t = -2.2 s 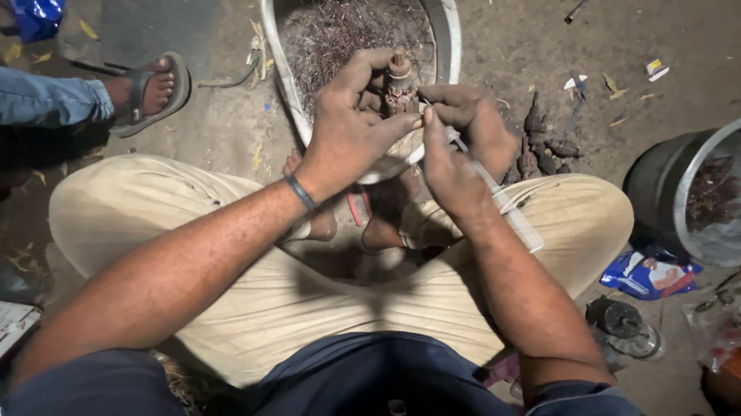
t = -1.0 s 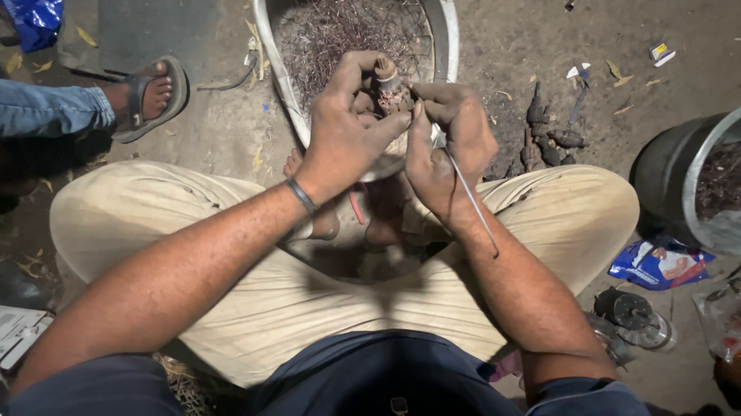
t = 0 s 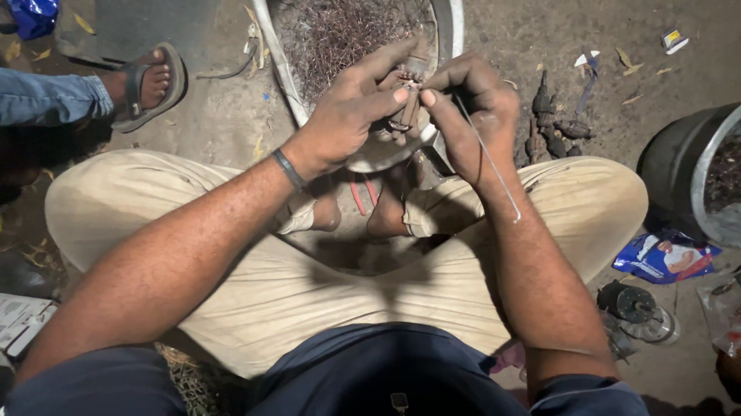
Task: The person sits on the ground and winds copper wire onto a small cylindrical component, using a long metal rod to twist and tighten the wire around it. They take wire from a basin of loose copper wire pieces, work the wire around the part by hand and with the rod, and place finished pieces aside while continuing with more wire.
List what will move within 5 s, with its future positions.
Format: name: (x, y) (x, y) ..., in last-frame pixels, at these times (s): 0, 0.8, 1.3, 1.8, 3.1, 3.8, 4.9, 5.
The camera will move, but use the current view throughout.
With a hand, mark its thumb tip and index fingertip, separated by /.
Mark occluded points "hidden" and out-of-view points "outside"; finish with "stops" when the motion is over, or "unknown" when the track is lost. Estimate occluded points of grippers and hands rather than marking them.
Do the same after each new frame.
small cylindrical motor armature with copper windings: (409, 90) (395, 75) (389, 78) (377, 69) (392, 38) (403, 38) (407, 62) (406, 62)
long thin metal rod with bent end: (485, 153) (458, 165) (409, 163) (408, 169) (463, 162) hidden (533, 90) (531, 88)
left hand: (405, 97)/(417, 40) (395, 77)/(398, 23) (401, 87)/(395, 27) (386, 60)/(379, 14) (392, 55)/(381, 14) (396, 65)/(403, 11) (408, 89)/(409, 30) (405, 87)/(405, 27)
right hand: (427, 93)/(435, 87) (421, 100)/(431, 96) (412, 110)/(417, 88) (403, 123)/(419, 111) (412, 135)/(422, 137) (433, 96)/(429, 71) (464, 76)/(468, 73) (463, 78)/(467, 75)

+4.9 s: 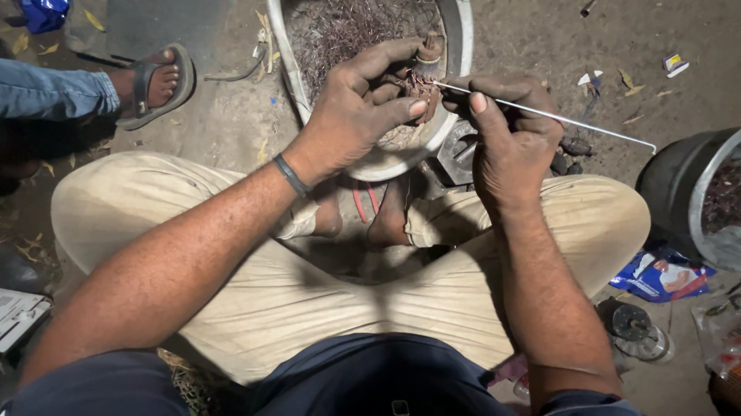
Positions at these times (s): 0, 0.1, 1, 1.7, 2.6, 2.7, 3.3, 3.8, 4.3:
small cylindrical motor armature with copper windings: (423, 81) (421, 81) (416, 79) (406, 80) (420, 88) (419, 88) (426, 94) (415, 79) (396, 86)
long thin metal rod with bent end: (544, 114) (542, 113) (540, 130) (514, 134) (506, 129) (505, 127) (507, 104) (535, 99) hidden
left hand: (422, 107)/(425, 50) (419, 105)/(421, 47) (420, 109)/(421, 46) (413, 108)/(405, 41) (414, 103)/(428, 52) (412, 103)/(424, 52) (416, 113)/(425, 61) (421, 108)/(424, 50) (409, 85)/(396, 90)
right hand: (477, 97)/(481, 94) (477, 100)/(480, 96) (467, 101)/(467, 101) (454, 102)/(458, 99) (457, 116)/(464, 103) (460, 114)/(466, 101) (479, 103)/(468, 105) (469, 116)/(454, 100) (427, 116)/(440, 120)

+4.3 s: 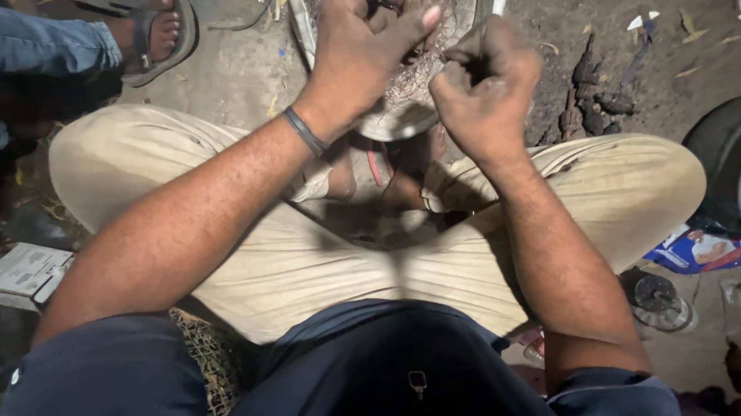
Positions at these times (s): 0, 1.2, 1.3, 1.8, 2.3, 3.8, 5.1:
small cylindrical motor armature with copper windings: (417, 21) (381, 0) (382, 8) (425, 4) (453, 29) outside (449, 58)
left hand: (433, 19)/(417, 26) outside outside (434, 33)/outside (439, 54)/outside outside (442, 82)/(445, 62)
right hand: (453, 61)/(468, 64) (485, 59)/(499, 61) (503, 53)/(513, 59) (596, 2)/outside (486, 23)/outside (480, 42)/(462, 70) outside/(662, 8)

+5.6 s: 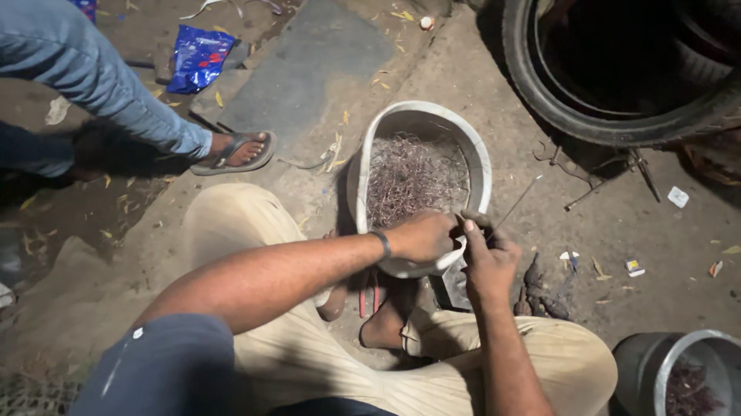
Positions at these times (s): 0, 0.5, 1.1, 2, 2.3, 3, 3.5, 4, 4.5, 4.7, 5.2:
small cylindrical motor armature with copper windings: (456, 229) (458, 232) (448, 184) (441, 210) (438, 230) (455, 201) (439, 169) (448, 189) (445, 220) (438, 171) (436, 194)
long thin metal rod with bent end: (509, 211) (540, 208) (499, 203) (589, 211) (540, 215) (551, 210) (542, 205) (533, 200) (524, 196) (523, 196) (519, 198)
left hand: (449, 242)/(450, 234) (465, 217)/(478, 215) (459, 198)/(446, 178) (466, 207)/(465, 204) (464, 218)/(472, 218) (468, 228)/(457, 184) (449, 168)/(446, 153) (464, 185)/(458, 176) (464, 197)/(466, 194) (451, 176)/(444, 168) (457, 198)/(450, 190)
right hand: (470, 223)/(470, 211) (497, 218)/(488, 212) (473, 218)/(459, 222) (561, 208)/(541, 204) (515, 222)/(500, 206) (525, 219)/(511, 224) (521, 215)/(508, 216) (495, 223)/(489, 198) (494, 210)/(485, 230) (486, 210)/(471, 202) (463, 216)/(459, 216)

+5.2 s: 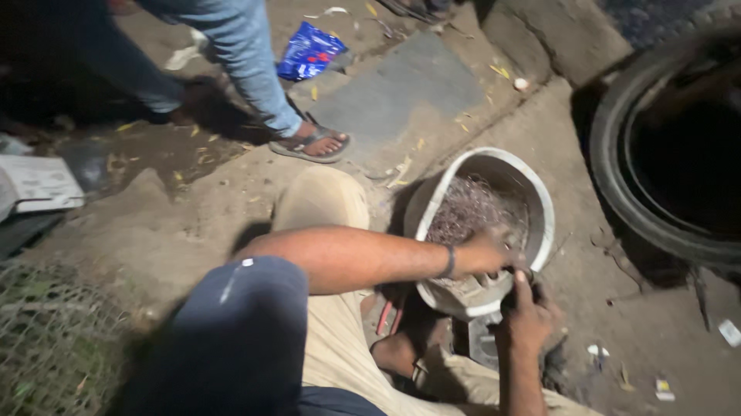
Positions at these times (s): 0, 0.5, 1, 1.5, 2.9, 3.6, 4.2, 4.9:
small cylindrical motor armature with copper windings: (500, 245) (494, 287) (506, 265) (521, 240) (508, 235) (509, 287) (466, 228) (511, 227)
long thin metal rod with bent end: (587, 277) (582, 277) (563, 289) (547, 299) hidden hidden (590, 294) (678, 337)
left hand: (521, 256)/(515, 246) (526, 283)/(519, 293) (461, 293)/(472, 283) (531, 256)/(536, 240) (511, 248)/(520, 244) (518, 303)/(534, 293) (466, 236)/(469, 227) (509, 248)/(526, 230)
right hand: (521, 275)/(516, 274) (567, 279)/(557, 273) (615, 307)/(607, 308) (537, 310)/(546, 314) (532, 313)/(533, 306) (607, 307)/(602, 327) (562, 293)/(555, 296) (637, 331)/(621, 310)

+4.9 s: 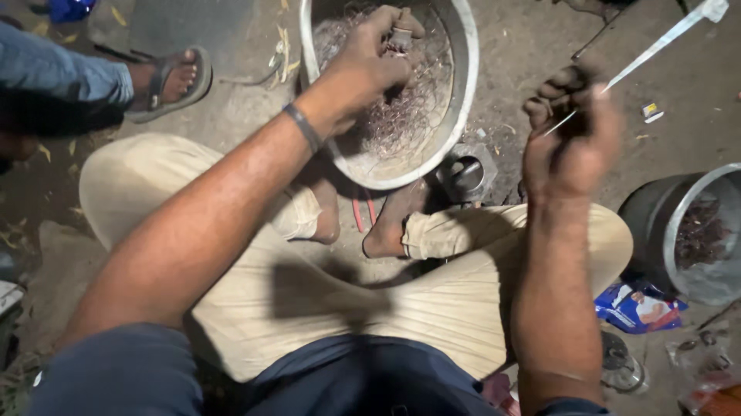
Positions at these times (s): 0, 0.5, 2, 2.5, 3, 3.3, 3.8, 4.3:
small cylindrical motor armature with copper windings: (397, 46) (436, 85) (436, 93) (433, 95) (434, 101) (431, 98) (439, 103) (436, 93)
long thin metal rod with bent end: (631, 67) (563, 82) (543, 139) (521, 169) (525, 144) (520, 158) (521, 133) hidden
left hand: (408, 75)/(417, 38) (435, 117)/(461, 53) (445, 127)/(450, 65) (441, 116)/(443, 54) (454, 134)/(440, 63) (447, 128)/(436, 65) (432, 107)/(452, 76) (432, 94)/(447, 74)
right hand: (581, 88)/(558, 73) (502, 103)/(493, 92) (479, 114)/(490, 113) (464, 120)/(474, 121) (467, 121)/(483, 122) (463, 127)/(479, 128) (477, 122)/(492, 118) (488, 122)/(481, 106)

